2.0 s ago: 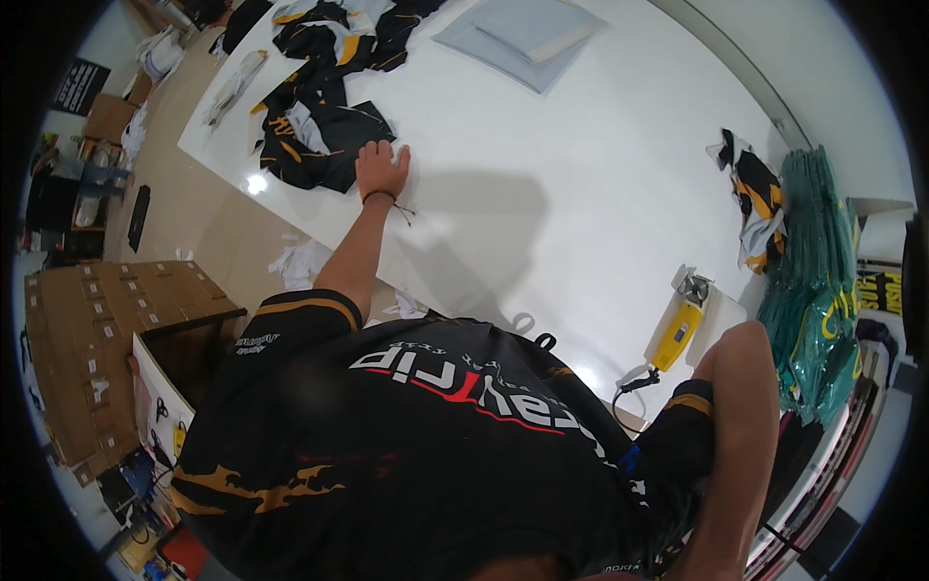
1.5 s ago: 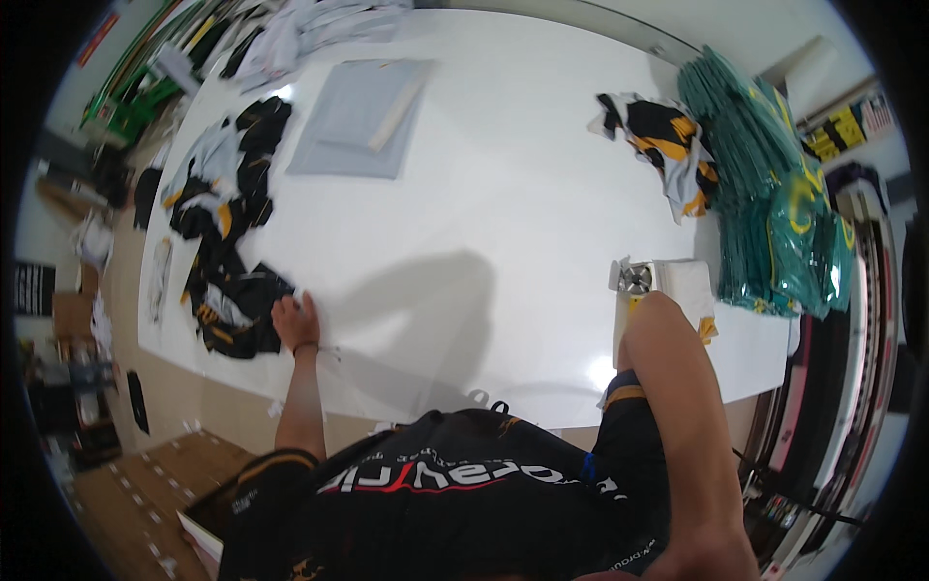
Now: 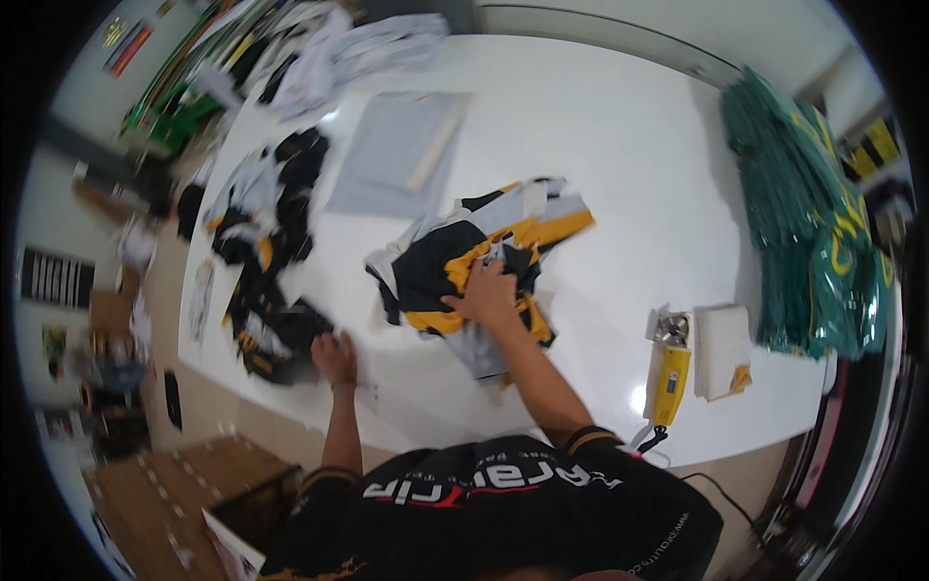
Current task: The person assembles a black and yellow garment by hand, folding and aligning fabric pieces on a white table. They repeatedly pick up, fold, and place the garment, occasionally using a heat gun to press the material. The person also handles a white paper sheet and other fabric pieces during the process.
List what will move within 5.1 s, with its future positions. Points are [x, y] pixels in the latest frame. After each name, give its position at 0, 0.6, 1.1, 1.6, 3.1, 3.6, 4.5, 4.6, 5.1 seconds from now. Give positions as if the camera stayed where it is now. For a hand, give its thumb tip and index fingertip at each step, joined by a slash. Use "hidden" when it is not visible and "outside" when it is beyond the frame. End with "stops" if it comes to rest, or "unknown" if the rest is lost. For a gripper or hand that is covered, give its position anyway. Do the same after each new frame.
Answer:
bunch of black, yellow and grey fabric pieces: [472, 269] [383, 326] [366, 351] [343, 328] [331, 389] stops
black sleeve panel with yellow stripes: hidden hidden [528, 429] [560, 436] [501, 338] [487, 373] [508, 377] [512, 361] [512, 364]
left hand: [342, 334]/[334, 342] [332, 326]/[322, 328] [482, 347]/[462, 305] [410, 293]/[406, 269] [434, 364]/[433, 343] [508, 381]/[504, 373] [408, 357]/[425, 340] [421, 373]/[437, 358] [468, 371]/[468, 333]
right hand: [447, 302]/[479, 260] [487, 316]/[490, 308] [595, 328]/[581, 334] [646, 352]/[632, 357] [566, 360]/[567, 356] [529, 379]/[524, 357] [632, 365]/[619, 344] [600, 387]/[589, 363] [557, 370]/[581, 340]

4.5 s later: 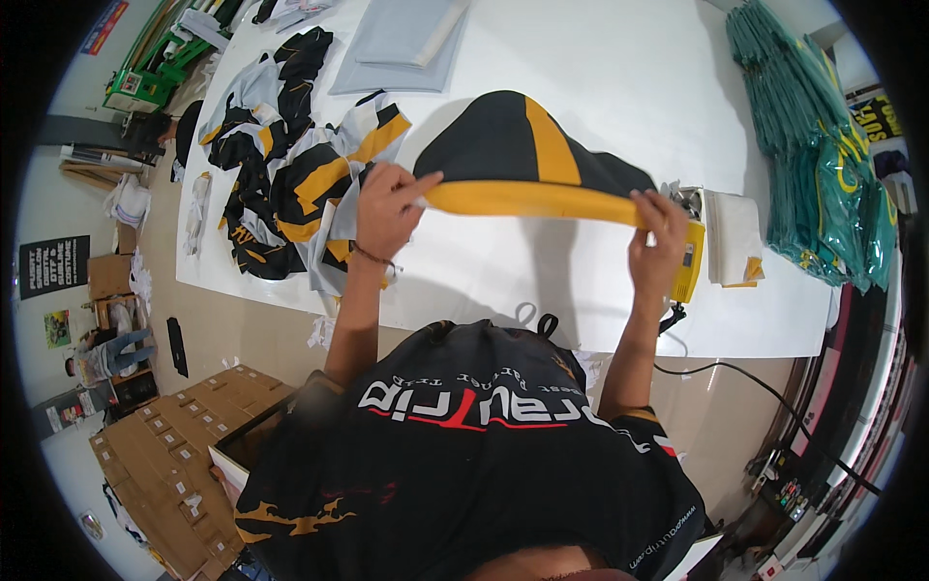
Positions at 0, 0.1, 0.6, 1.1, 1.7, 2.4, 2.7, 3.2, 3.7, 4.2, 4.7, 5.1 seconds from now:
black sleeve panel with yellow stripes: [534, 157] [532, 177] [531, 203] [551, 192] stops
black sleeve panel with yellow stripes: hidden hidden hidden hidden [381, 175] [513, 159] [529, 197] [493, 202] [578, 226] [577, 235] [515, 260] [475, 272]
left hand: [417, 201]/[437, 177] [429, 231]/[446, 213] [477, 239]/[478, 199] [351, 171]/[330, 171] [378, 155]/[389, 144] [386, 161]/[403, 129] [436, 232]/[456, 205] [523, 269]/[527, 276] [503, 185]/[510, 183] [547, 251]/[551, 225] [494, 224]/[489, 218] [466, 222]/[458, 217]
right hand: [650, 223]/[637, 192] [615, 254]/[605, 224] [569, 240]/[594, 210] [573, 238]/[595, 219] [524, 226]/[540, 181] [627, 181]/[617, 156] [588, 245]/[595, 229] [545, 235]/[537, 239] [626, 246]/[624, 215] [579, 250]/[577, 224] [671, 222]/[673, 221] [666, 255]/[692, 261]

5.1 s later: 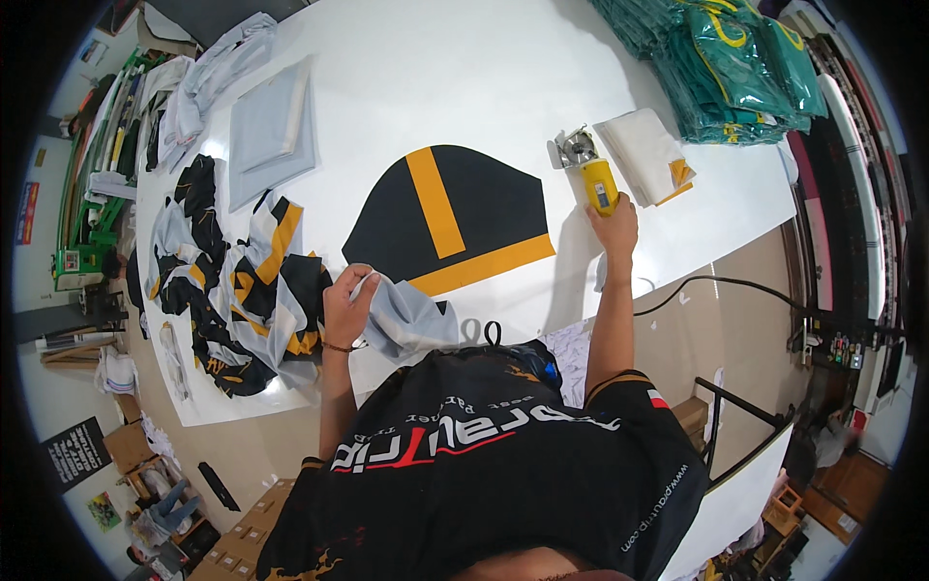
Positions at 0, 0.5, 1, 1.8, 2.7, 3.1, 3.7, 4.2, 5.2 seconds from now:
black sleeve panel with yellow stripes: [406, 315] [403, 318] [397, 316] [399, 315] [381, 279] [368, 255] [418, 202] [431, 185] [453, 210]
yellow electric rotary fabric cutter: [597, 180] [577, 128] [575, 33] [581, 15] stops
left hand: [376, 276]/[369, 275] [381, 273]/[375, 272] [365, 284]/[356, 289] [373, 279]/[367, 282] [318, 275]/[318, 262] [355, 286]/[348, 266] [311, 221]/[311, 207] [354, 269]/[351, 250] [386, 281]/[382, 273]
right hand: [586, 206]/[616, 197] [567, 146]/[592, 146] [570, 40]/[585, 42] [492, 73]/[503, 63] [490, 195]/[486, 194] [369, 315]/[364, 265] [502, 138]/[478, 123] [552, 198]/[543, 180] [556, 229]/[561, 216]

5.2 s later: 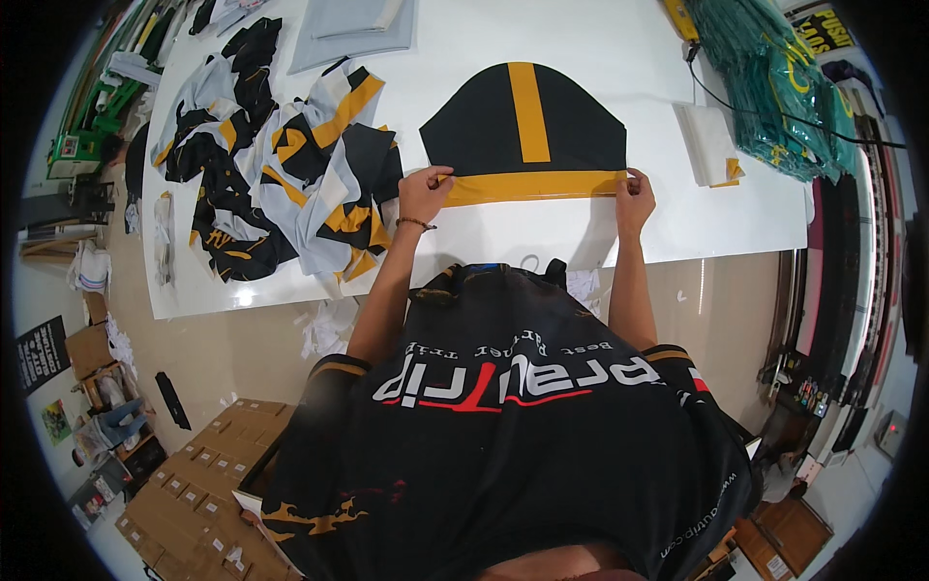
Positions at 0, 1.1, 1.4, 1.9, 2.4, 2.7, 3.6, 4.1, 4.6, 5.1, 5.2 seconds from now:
black sleeve panel with yellow stripes: [527, 135] [517, 136] [501, 138] [527, 154] stops
black sleeve panel with yellow stripes: hidden hidden hidden hidden [327, 110] [350, 133] [503, 133] [519, 122] [509, 99] [520, 58] [523, 61]
left hand: [453, 178]/[449, 170] [443, 188]/[444, 176] [445, 187]/[447, 173] [368, 120]/[350, 108] [329, 105]/[326, 114] [297, 100]/[294, 108] [457, 142]/[447, 112] [420, 133]/[412, 112] [397, 122]/[371, 92] [379, 63]/[362, 44] [385, 64]/[370, 45]
right hand: [622, 180]/[628, 170] [619, 177]/[628, 168] [614, 175]/[628, 168] [614, 175]/[628, 171] [613, 177]/[629, 171] [608, 171]/[621, 166] [562, 135]/[537, 117] [612, 122]/[595, 111] [644, 101]/[624, 92] [663, 83]/[666, 74] [661, 91]/[669, 83]

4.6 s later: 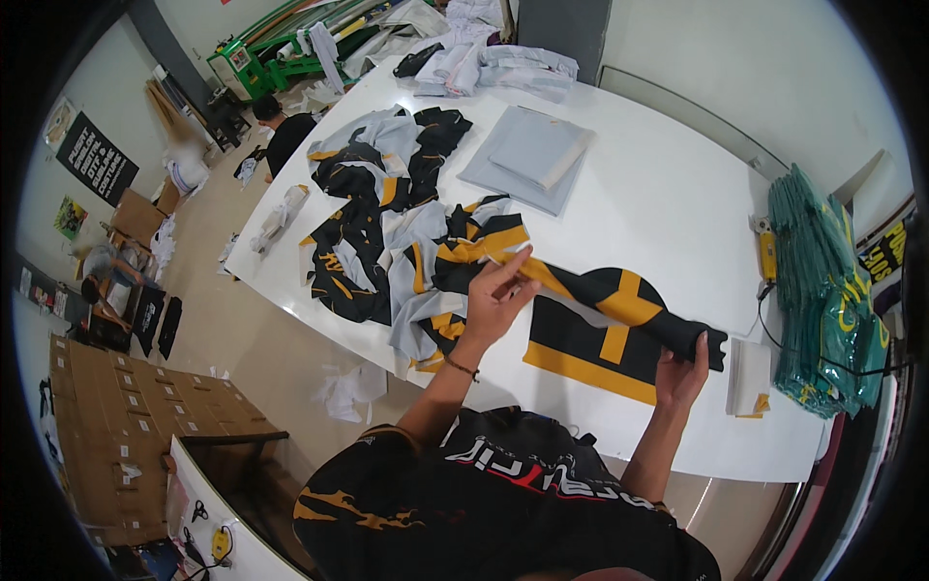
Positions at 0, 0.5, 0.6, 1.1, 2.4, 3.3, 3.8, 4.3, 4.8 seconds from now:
black sleeve panel with yellow stripes: [617, 302] [661, 283] [667, 287] [665, 317] [644, 318] [629, 313] [624, 330] stops
left hand: [537, 281]/[530, 249] [548, 232]/[543, 210] [551, 236]/[548, 214] [562, 239]/[557, 222] [556, 232]/[559, 226] [541, 321]/[544, 313] [531, 344]/[533, 336] [529, 350]/[529, 344] [502, 310]/[501, 294]
right hand: [707, 333]/[696, 322] [726, 322]/[731, 316] [722, 329]/[730, 323] [727, 334]/[717, 344] [730, 331]/[723, 334] [676, 359]/[681, 357] [662, 378]/[667, 376] [662, 388]/[668, 385] [679, 392]/[682, 393]

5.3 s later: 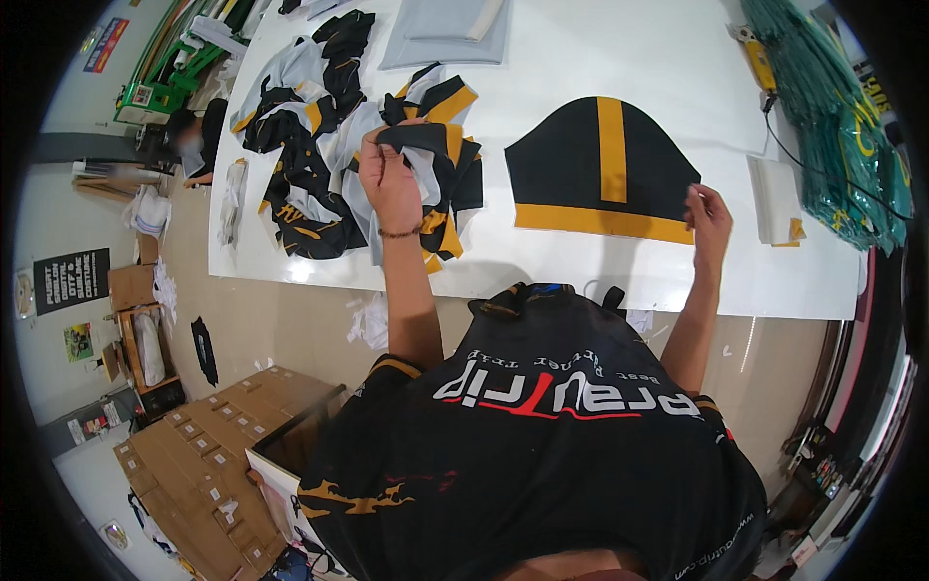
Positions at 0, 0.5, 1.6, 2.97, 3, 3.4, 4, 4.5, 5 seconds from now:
black sleeve panel with yellow stripes: [424, 160] [545, 204] [548, 244] [624, 96] [627, 95] [609, 143] [603, 165] [603, 171] [602, 173]
left hand: [395, 138]/[397, 127] [521, 142]/[530, 130] [551, 198]/[545, 190] [515, 66]/[511, 61] [520, 70]/[514, 63] [536, 175]/[535, 157] [530, 216]/[531, 203] [526, 218]/[526, 203] [524, 222]/[524, 209]
right hand: [689, 192]/[689, 186] [573, 218]/[569, 193] [547, 238]/[553, 228] [734, 115]/[725, 94] [739, 121]/[729, 100] [700, 177]/[690, 169] [686, 214]/[692, 206] [686, 222]/[692, 213] [688, 223]/[693, 215]

